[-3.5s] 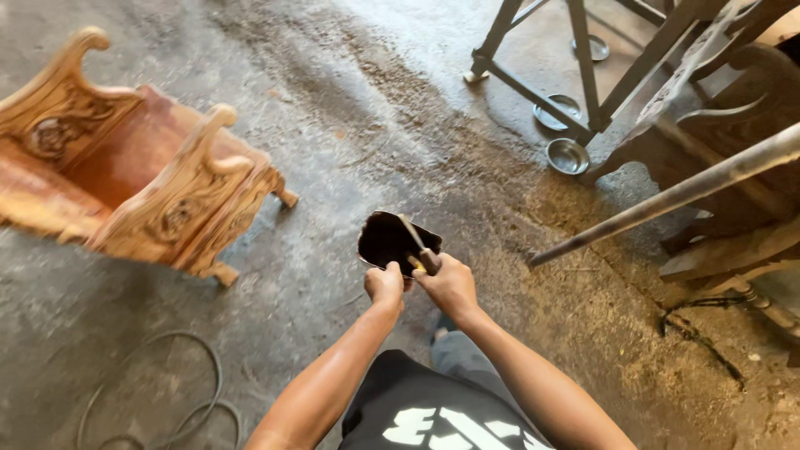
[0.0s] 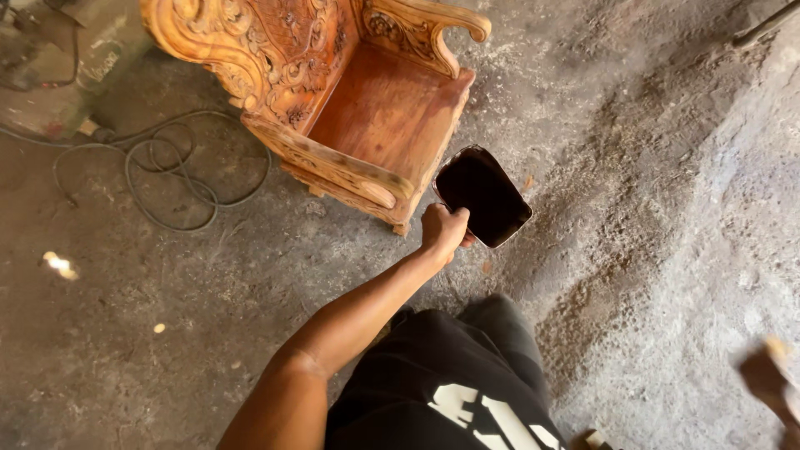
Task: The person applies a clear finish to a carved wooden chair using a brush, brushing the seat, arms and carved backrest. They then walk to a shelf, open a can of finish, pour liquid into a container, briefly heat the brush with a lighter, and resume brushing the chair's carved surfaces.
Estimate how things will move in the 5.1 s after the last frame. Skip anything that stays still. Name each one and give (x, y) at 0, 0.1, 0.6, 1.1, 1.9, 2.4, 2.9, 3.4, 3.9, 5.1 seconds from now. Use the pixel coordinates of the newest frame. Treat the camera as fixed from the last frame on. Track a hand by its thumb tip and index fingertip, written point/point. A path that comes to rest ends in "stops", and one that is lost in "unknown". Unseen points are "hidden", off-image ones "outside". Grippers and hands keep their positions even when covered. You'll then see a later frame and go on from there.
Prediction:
dark cut-open finish container: (484, 196) (490, 182) (506, 122) (477, 124) (475, 137) (466, 137) stops
wooden-handled paintbrush: (771, 379) (715, 309) (508, 164) (515, 170) (523, 176) (498, 171) (515, 174) (465, 114) outside outside
left hand: (465, 211)/(470, 223) (471, 202)/(474, 216) (493, 185)/(490, 193) (487, 177)/(488, 184) (483, 171)/(480, 179) (470, 179)/(475, 186) (472, 182)/(454, 187) (347, 128)/(339, 113) outside outside
right hand: (756, 397)/(776, 397) (735, 330)/(752, 326) (514, 162)/(513, 161) (482, 179)/(486, 182) (531, 175)/(531, 176) (502, 171)/(504, 168) (522, 168)/(522, 169) (498, 112)/(488, 113) outside outside

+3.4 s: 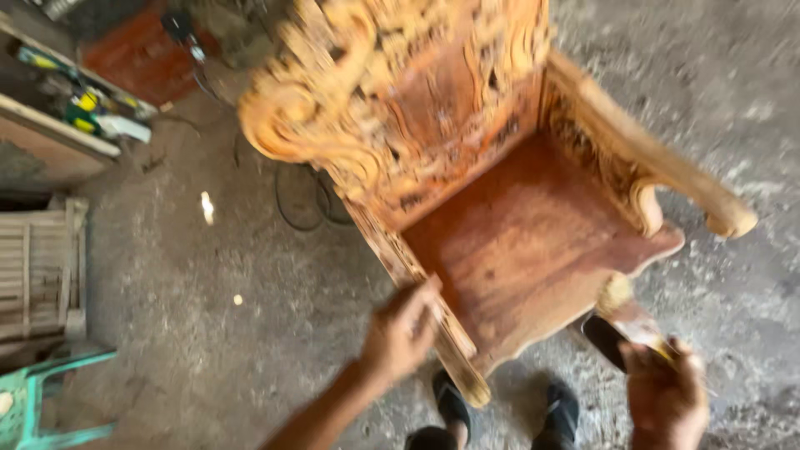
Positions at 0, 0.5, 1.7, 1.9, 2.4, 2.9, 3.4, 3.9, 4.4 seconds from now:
wooden-handled paintbrush: (635, 323) (451, 84) (426, 95) (443, 88) (433, 92) (441, 93) (441, 85) (437, 90) (444, 85)
left hand: (432, 309)/(433, 285) (298, 21)/(290, 10) (309, 31)/(290, 11) (306, 30)/(286, 15) (301, 32)/(283, 15) (293, 26)/(280, 12) (297, 28)/(278, 10) stops
right hand: (695, 360)/(676, 347) (467, 89)/(463, 83) (443, 91)/(439, 82) (448, 91)/(446, 80) (452, 90)/(443, 84) (446, 94)/(445, 90) (455, 89)/(446, 80) (459, 86)/(452, 80) (454, 82)/(450, 74)

